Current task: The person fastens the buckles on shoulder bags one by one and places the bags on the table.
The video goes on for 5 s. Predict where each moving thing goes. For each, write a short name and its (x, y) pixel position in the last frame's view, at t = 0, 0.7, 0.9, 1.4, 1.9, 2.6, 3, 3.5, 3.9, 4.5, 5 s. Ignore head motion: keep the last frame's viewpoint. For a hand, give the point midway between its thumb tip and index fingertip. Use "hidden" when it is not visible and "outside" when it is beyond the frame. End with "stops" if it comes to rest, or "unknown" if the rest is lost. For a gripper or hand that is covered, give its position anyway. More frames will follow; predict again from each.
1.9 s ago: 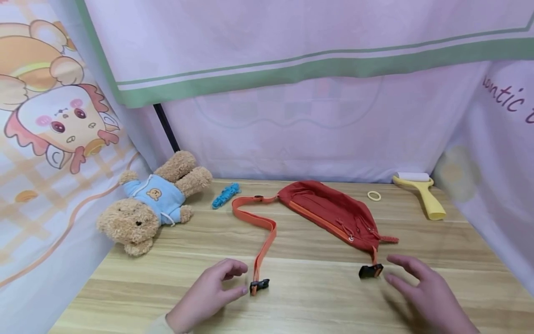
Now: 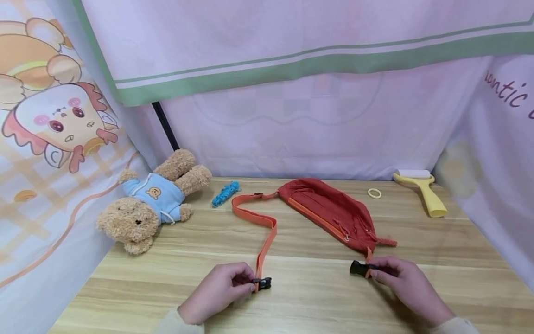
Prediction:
red shoulder bag with orange strap: (330, 211) (328, 213) (327, 214) (326, 215) (324, 216) (323, 218) (321, 219) (320, 220) stops
left hand: (253, 284) (256, 283) (257, 283) (259, 283) (261, 284) (264, 285) (267, 285) (272, 286) (275, 287) (279, 288) (280, 289)
right hand: (363, 266) (356, 269) (353, 271) (347, 275) (340, 277) (331, 280) (325, 282) (321, 285) (317, 285) (313, 288) (310, 289)

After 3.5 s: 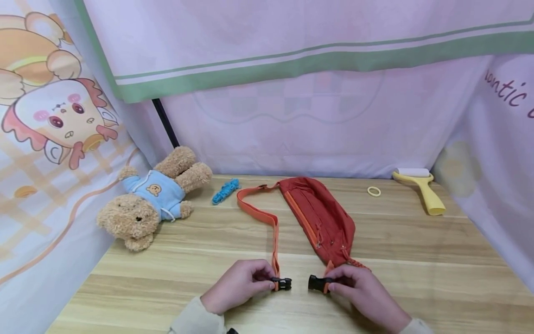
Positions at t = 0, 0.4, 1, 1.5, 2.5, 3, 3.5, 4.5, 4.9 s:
left hand: (273, 283) (276, 284) (280, 285) (280, 285) (284, 285) (286, 285) (286, 285) (288, 287) (288, 289)
right hand: (321, 282) (318, 282) (313, 285) stops

